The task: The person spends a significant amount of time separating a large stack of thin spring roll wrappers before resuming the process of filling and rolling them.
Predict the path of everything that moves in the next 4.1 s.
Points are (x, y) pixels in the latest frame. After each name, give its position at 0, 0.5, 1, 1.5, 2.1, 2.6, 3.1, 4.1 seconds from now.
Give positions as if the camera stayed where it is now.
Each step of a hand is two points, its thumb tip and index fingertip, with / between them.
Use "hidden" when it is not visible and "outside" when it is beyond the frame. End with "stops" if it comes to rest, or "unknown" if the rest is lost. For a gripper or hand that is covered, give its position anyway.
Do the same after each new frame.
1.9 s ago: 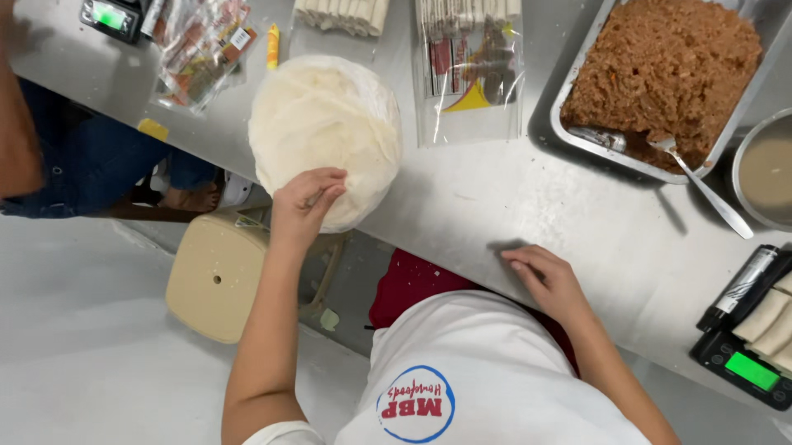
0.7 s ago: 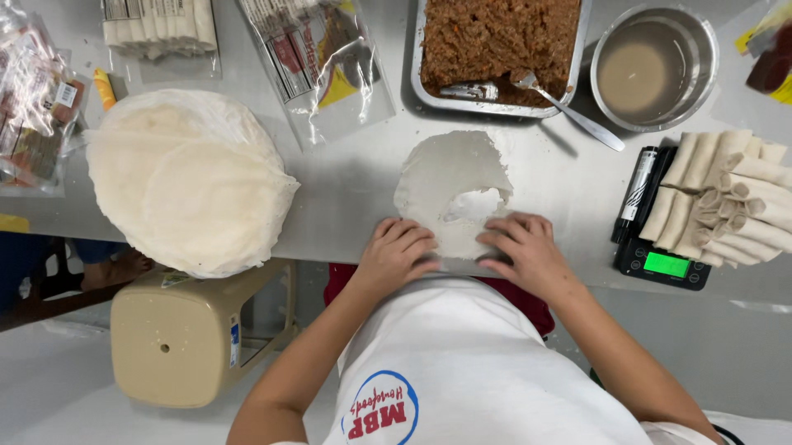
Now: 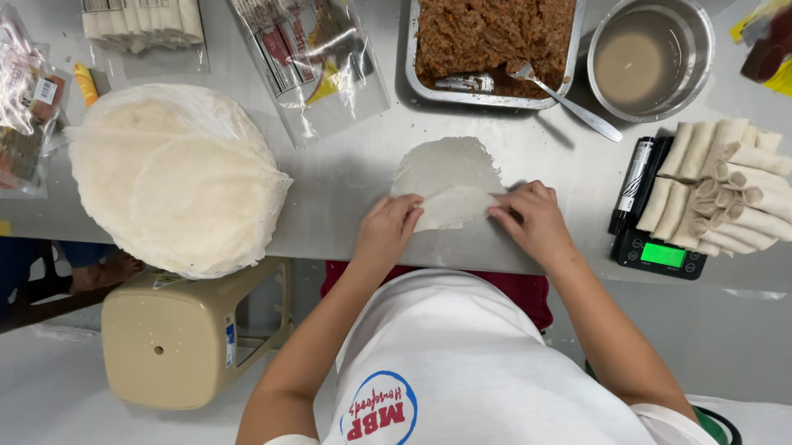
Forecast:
thin spring roll wrapper: (448, 185) (446, 172) (449, 183) (450, 179) (450, 181) (447, 183) (452, 184) (459, 173)
metal fork: (564, 101) (564, 101) (556, 95) (481, 85) (562, 84) (523, 184) (482, 227) (573, 117)
left hand: (423, 218)/(421, 211) (459, 252)/(449, 201) (494, 213)/(494, 165) (494, 217)/(494, 164) (492, 216)/(492, 164) (421, 226)/(426, 218) (414, 237)/(415, 231) (442, 203)/(440, 190)
right hand: (490, 219)/(493, 211) (441, 253)/(448, 192) (571, 128)/(573, 105) (502, 111)/(481, 97) (587, 103)/(559, 100) (570, 222)/(538, 197) (522, 263)/(499, 241) (449, 210)/(443, 189)

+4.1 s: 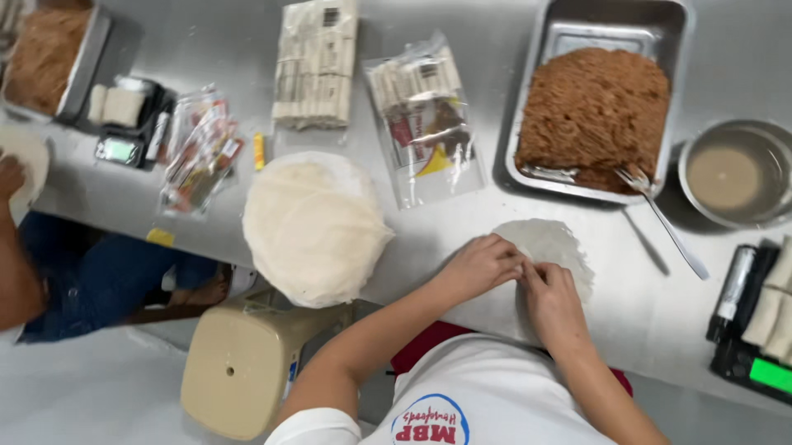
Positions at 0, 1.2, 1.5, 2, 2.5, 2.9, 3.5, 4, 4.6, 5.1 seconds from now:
thin spring roll wrapper: (542, 256) (563, 254) (563, 261) (559, 255) (553, 250) (553, 250) (522, 290) (524, 285) (518, 284) (516, 284)
left hand: (523, 281)/(522, 269) (533, 287)/(540, 289) (540, 280)/(553, 291) (528, 282)/(551, 283) (537, 294)/(557, 288) (539, 278)/(552, 272) (518, 318)/(529, 320) (520, 319)/(529, 311) (514, 312)/(510, 299) (514, 296)/(521, 283)
right hand: (528, 289)/(524, 268) (518, 291)/(535, 245) (559, 320)/(569, 292) (556, 299)/(553, 291) (554, 290)/(565, 279) (765, 225)/(753, 212) (658, 260)/(680, 232) (539, 301)/(544, 256) (519, 316)/(518, 302) (520, 293)/(520, 285)

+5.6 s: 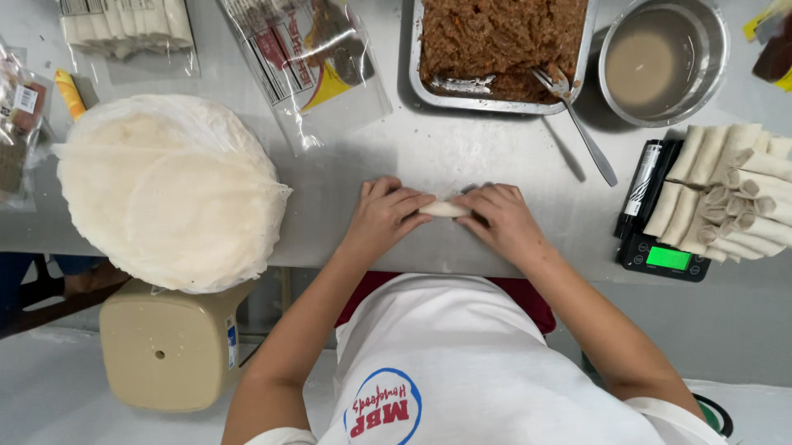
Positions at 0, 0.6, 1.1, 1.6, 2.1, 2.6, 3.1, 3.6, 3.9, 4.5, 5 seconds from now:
thin spring roll wrapper: (443, 209) (440, 190) (471, 274) outside hidden hidden hidden hidden hidden hidden hidden
thin spring roll wrapper: hidden hidden hidden hidden hidden (188, 214) (247, 240) (409, 196) (432, 214) (424, 183) (432, 198)
metal fork: (578, 124) (578, 124) (578, 124) (578, 124) (578, 124) (578, 124) (578, 124) (578, 124) (578, 124) (578, 104) (565, 82)
left hand: (432, 225)/(436, 205) (442, 204)/(444, 185) (470, 290)/(471, 292) (445, 255)/(446, 247) (224, 230)/(223, 216) (263, 227)/(260, 236) (232, 225)/(243, 228) (378, 251)/(366, 233) (432, 296)/(437, 278) (395, 251)/(395, 234) (424, 261)/(419, 265)
right hand: (456, 226)/(452, 207) (458, 206)/(448, 185) (467, 292)/(462, 269) outside outside/(787, 231) (465, 316)/(448, 312) (455, 272)/(439, 265) (460, 236)/(475, 186) (585, 192)/(617, 154) (604, 149)/(593, 130) (612, 111)/(583, 89)

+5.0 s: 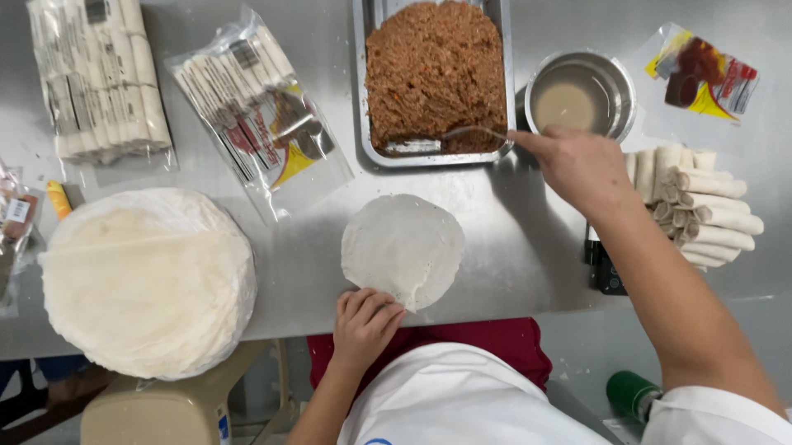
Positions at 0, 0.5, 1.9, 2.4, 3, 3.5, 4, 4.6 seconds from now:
thin spring roll wrapper: (402, 251) (394, 258) (394, 282) (393, 278) (392, 274) (392, 259) (391, 262) (385, 263)
metal fork: (497, 135) (443, 261) (449, 225) (441, 293) (436, 243) (504, 152) stops
left hand: (404, 312)/(399, 317) (389, 323)/(388, 323) (396, 343)/(395, 346) (393, 335)/(398, 334) (390, 319)/(392, 312) (389, 293)/(381, 280) (392, 312)/(386, 307) (345, 308)/(349, 304)
right hand: (543, 153)/(515, 139) (483, 278)/(460, 280) (481, 246)/(460, 236) (467, 309)/(448, 300) (485, 280)/(444, 259) (393, 297)/(384, 280) (401, 310)/(394, 303) (375, 302)/(362, 292)

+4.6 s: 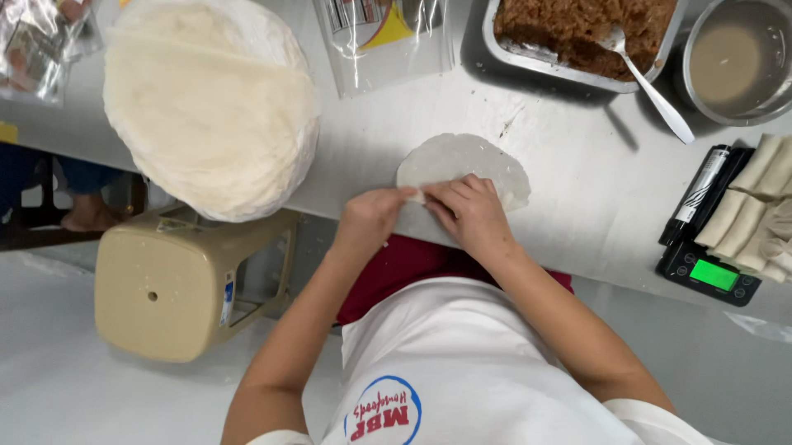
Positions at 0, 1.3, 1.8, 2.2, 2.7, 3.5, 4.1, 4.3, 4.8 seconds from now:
thin spring roll wrapper: (462, 171) (465, 169) (475, 201) (475, 202) (472, 192) (478, 176) (487, 218) (498, 243) (614, 281)
left hand: (407, 203)/(412, 201) (447, 208)/(473, 203) (462, 237)/(481, 235) (470, 246)/(472, 238) (468, 215)/(463, 209) (465, 182)/(460, 173) (471, 235)/(481, 213) (482, 253)/(492, 241) (541, 257)/(544, 213)
right hand: (432, 211)/(424, 196) (698, 112)/(708, 96) (563, 240)/(554, 144) (490, 209)/(483, 150) (469, 232)/(474, 213) (495, 189)/(497, 177) (500, 228)/(491, 199) (511, 256)/(495, 236) (607, 298)/(609, 272)

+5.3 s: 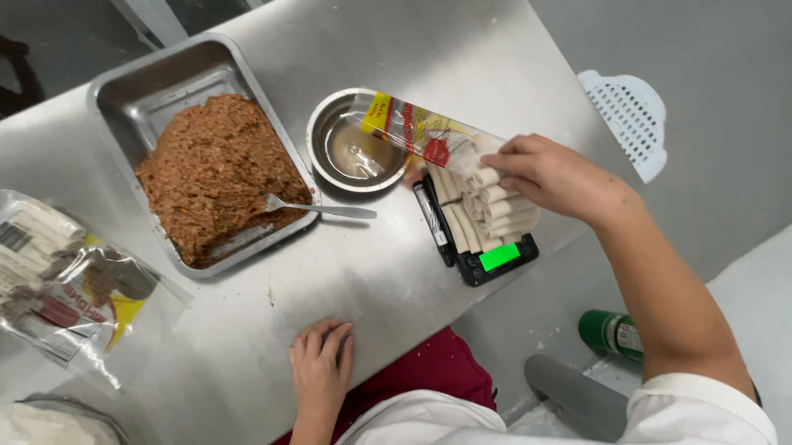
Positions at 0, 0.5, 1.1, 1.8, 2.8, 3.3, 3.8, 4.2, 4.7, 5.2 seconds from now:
thin spring roll wrapper: hidden hidden hidden hidden hidden outside (265, 426) (324, 306) (376, 399) (373, 382)
empty printed plastic bag: (427, 136) (402, 118) (467, 99) (451, 75) hidden hidden hidden (440, 104) hidden hidden
black marker pen: (433, 222) (433, 222) (428, 217) (429, 149) hidden hidden (394, 112) (394, 112) hidden hidden
left hand: (350, 346)/(351, 333) (348, 342)/(351, 332) (430, 238)/(426, 227) (423, 203)/(414, 184) outside/(253, 441) outside (260, 396)/(265, 378) (393, 348)/(382, 330) (316, 343)/(304, 322) (360, 380)/(361, 373)
right hand: (508, 189)/(484, 168) (456, 146)/(433, 136) (500, 119)/(498, 102) (485, 88)/(499, 78) (464, 156)/(460, 148) (318, 427)/(298, 415) (297, 387)/(277, 365) (439, 298)/(427, 282) (340, 220)/(333, 206) (371, 384)/(358, 356)

